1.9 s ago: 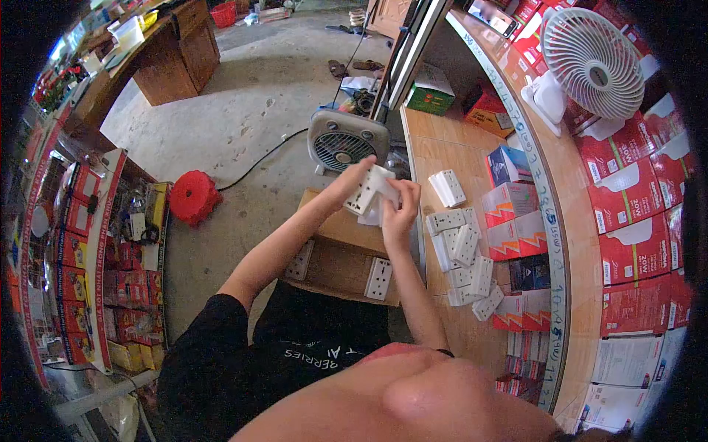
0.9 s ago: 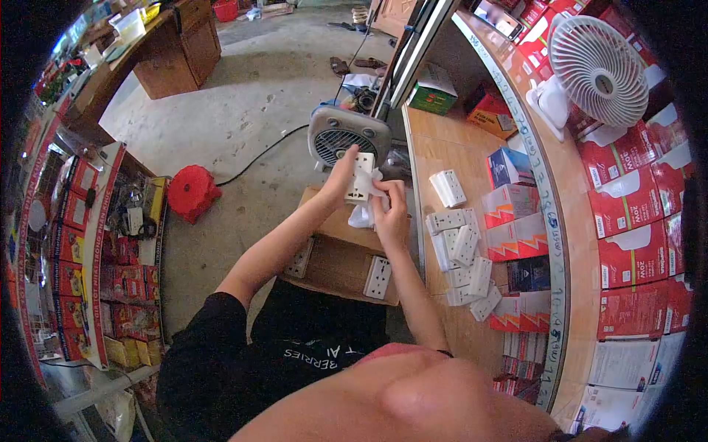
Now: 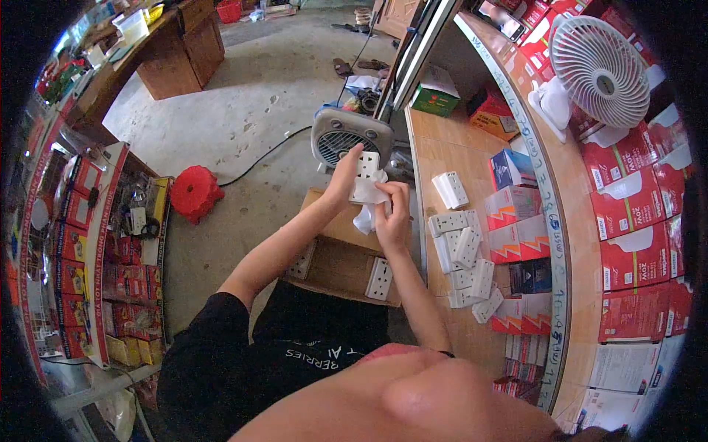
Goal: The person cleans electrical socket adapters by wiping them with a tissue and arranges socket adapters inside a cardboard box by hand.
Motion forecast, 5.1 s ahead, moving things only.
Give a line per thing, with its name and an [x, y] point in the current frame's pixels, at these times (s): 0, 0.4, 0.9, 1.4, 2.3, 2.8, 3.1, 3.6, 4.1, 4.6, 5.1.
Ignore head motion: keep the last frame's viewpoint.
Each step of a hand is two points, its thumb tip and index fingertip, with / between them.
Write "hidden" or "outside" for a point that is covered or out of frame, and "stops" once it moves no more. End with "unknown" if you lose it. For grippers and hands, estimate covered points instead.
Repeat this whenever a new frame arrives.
white socket adapter: [366, 176] [373, 174] [386, 185] [391, 190] [389, 188] [378, 176] [379, 192] [380, 192] [376, 171] [382, 176] [391, 184]
white tissue: [367, 200] [373, 210] [381, 201] [388, 199] [386, 199] [373, 202] [382, 200] [383, 199] [368, 202] [371, 202] [391, 197]
left hand: [360, 145]/[374, 161] [366, 144]/[386, 154] [392, 165]/[406, 164] [394, 178]/[403, 174] [392, 174]/[402, 172] [375, 151]/[389, 152] [391, 172]/[399, 175] [385, 167]/[394, 173] [372, 153]/[380, 160] [384, 167]/[385, 165] [392, 174]/[398, 179]
right hand: [379, 200]/[380, 186] [391, 195]/[394, 182] [392, 197]/[400, 185] [398, 196]/[407, 184] [396, 193]/[405, 183] [379, 197]/[383, 186] [392, 194]/[400, 186] [393, 195]/[400, 187] [373, 199]/[378, 192] [375, 199]/[383, 193] [402, 189]/[409, 187]

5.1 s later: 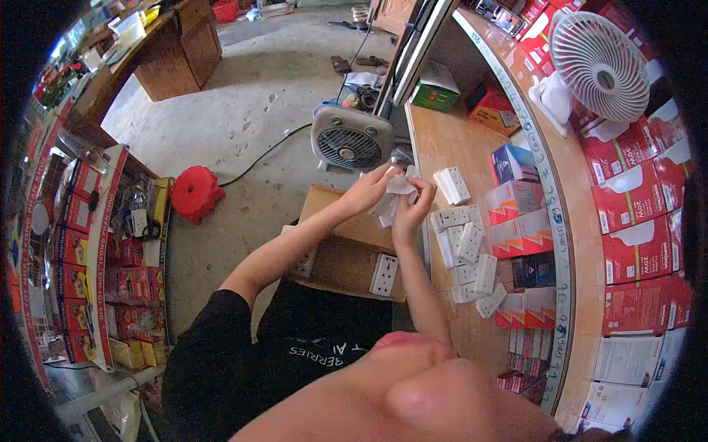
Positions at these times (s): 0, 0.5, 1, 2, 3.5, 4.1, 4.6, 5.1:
white socket adapter: [394, 180] [375, 170] [388, 173] [395, 184] [387, 179] [373, 169] [388, 163] [392, 167]
white tissue: [394, 193] [374, 203] [374, 199] [396, 204] [387, 203] [376, 203] [367, 218] [374, 214]
left hand: [395, 170]/[400, 175] [369, 146]/[380, 152] [390, 173]/[391, 162] [403, 192]/[405, 177] [387, 156]/[398, 158] [363, 139]/[381, 148] [398, 169]/[388, 144] [400, 183]/[393, 146]
right hand: [405, 185]/[412, 183] [380, 195]/[384, 186] [384, 193]/[391, 184] [414, 187]/[414, 181] [400, 186]/[400, 177] [380, 193]/[381, 181] [366, 197]/[365, 192] [384, 186]/[384, 178]

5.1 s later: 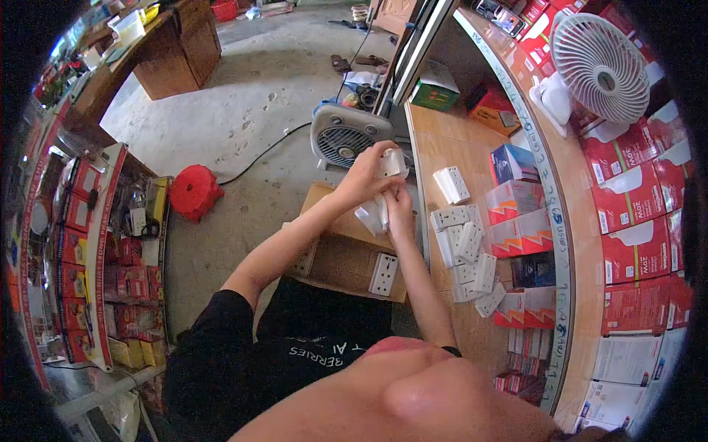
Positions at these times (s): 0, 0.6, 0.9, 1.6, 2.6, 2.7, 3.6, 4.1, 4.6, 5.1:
white socket adapter: [393, 166] [395, 175] [385, 171] [398, 170] [399, 189] [405, 176] [394, 173] [367, 169] [363, 163] [378, 176]
white tissue: [374, 213] [382, 203] [371, 211] [380, 209] [395, 208] [389, 209] [388, 200] [364, 189] [369, 179] [388, 183]
left hand: [400, 182]/[394, 146] [395, 173]/[392, 155] [392, 163]/[376, 147] [397, 171]/[388, 150] [405, 214]/[406, 178] [407, 199]/[410, 166] [394, 166]/[394, 155] [359, 137]/[379, 153] [355, 135]/[376, 155] [379, 141]/[390, 160]
right hand: [384, 185]/[384, 177] [393, 186]/[399, 185] [376, 190]/[386, 183] [388, 186]/[401, 179] [409, 181]/[416, 180] [405, 181]/[412, 179] [398, 183]/[405, 180] [375, 201]/[375, 186] [371, 201]/[367, 188] [391, 201]/[393, 183]

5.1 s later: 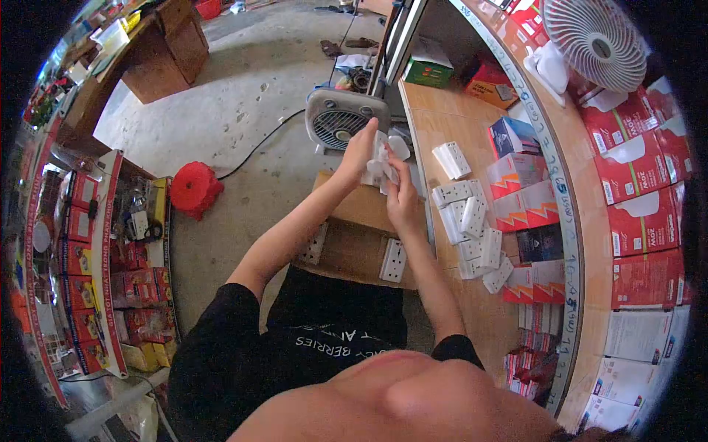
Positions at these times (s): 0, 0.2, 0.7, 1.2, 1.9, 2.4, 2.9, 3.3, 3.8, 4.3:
white socket adapter: [375, 155] [386, 163] [428, 204] [367, 202] [342, 168] [347, 175] [344, 170] [328, 175] [360, 193] [380, 180]
white tissue: [385, 161] [400, 170] [441, 207] [384, 191] [351, 202] [350, 211] [358, 187] [371, 178] [386, 189] [401, 187]
left hand: [373, 120]/[386, 138] [384, 130]/[394, 150] [440, 169]/[447, 190] [375, 174]/[384, 172] [336, 140]/[361, 154] [341, 144]/[361, 162] [334, 150]/[351, 157] [295, 139]/[331, 142] [376, 179]/[368, 159] [391, 191]/[376, 153]
right hand: [390, 179]/[390, 161] [400, 193]/[400, 172] [432, 223]/[438, 205] [385, 219]/[382, 203] [358, 222]/[341, 197] [358, 229]/[341, 202] [360, 215]/[349, 185] [370, 197]/[372, 171] [381, 193]/[367, 183] [399, 190]/[388, 176]

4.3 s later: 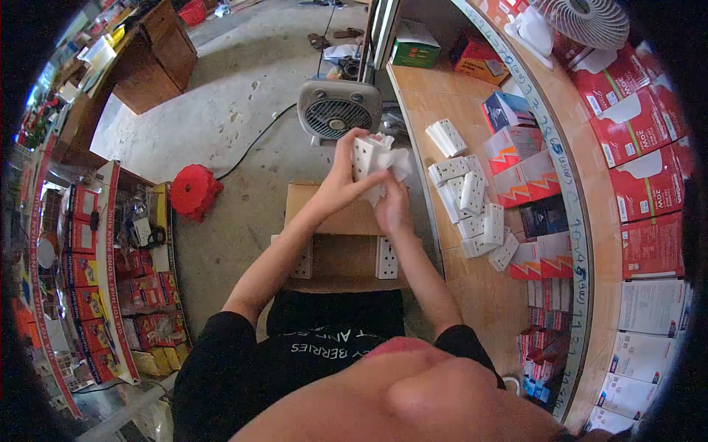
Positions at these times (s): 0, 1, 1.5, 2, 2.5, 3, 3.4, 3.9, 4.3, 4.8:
white socket adapter: [368, 158] [354, 155] [337, 150] [353, 159] [357, 164] [338, 150] [330, 145] [355, 151] [368, 169] [347, 155]
white tissue: [392, 165] [371, 158] [360, 161] [373, 156] [378, 156] [360, 162] [354, 163] [367, 176] [388, 153] [363, 168]
left hand: [380, 168]/[362, 131] [346, 141]/[357, 147] [331, 135]/[350, 139] [348, 140]/[344, 124] [362, 148]/[355, 130] [338, 134]/[332, 124] [328, 130]/[318, 118] [361, 149]/[341, 120] [377, 165]/[355, 127] [344, 142]/[336, 129]
right hand: [389, 168]/[378, 155] [364, 188]/[371, 147] [366, 187]/[377, 147] [369, 176]/[378, 147] [378, 174]/[385, 146] [368, 177]/[369, 153] [363, 177]/[362, 156] [370, 175]/[371, 155] [383, 167]/[386, 148] [362, 182]/[365, 155]

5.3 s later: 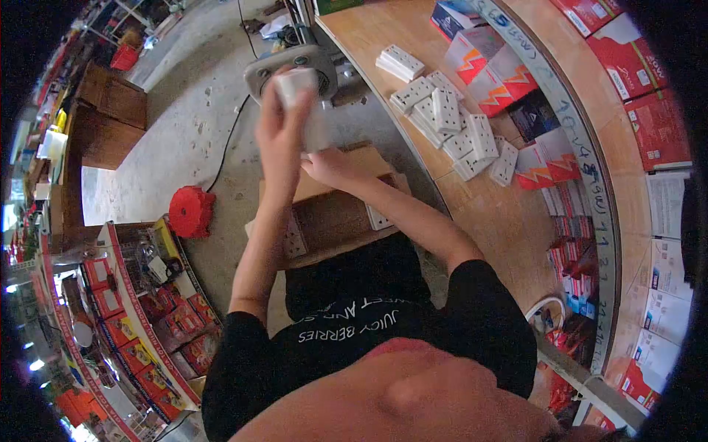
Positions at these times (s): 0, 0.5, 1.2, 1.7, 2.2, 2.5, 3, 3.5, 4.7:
white socket adapter: [302, 107] [418, 94] stops
white tissue: [305, 158] [282, 151] [288, 159] [289, 158] [289, 157] [289, 156] [286, 162] [290, 150] [288, 156]
left hand: [303, 91]/[297, 73] [431, 95]/[415, 75] [502, 240]/[513, 200] [400, 366]/[450, 307] [378, 371]/[438, 313] [377, 373]/[432, 315] [362, 383]/[418, 319] [298, 221]/[302, 200] [317, 250]/[320, 229]
right hand: [295, 158]/[288, 145] [275, 176]/[271, 164] [297, 166]/[282, 159] [301, 164]/[284, 158] [296, 165]/[284, 158] [297, 164]/[286, 158] [298, 165]/[285, 158] [298, 153]/[288, 144] [297, 163]/[285, 154]

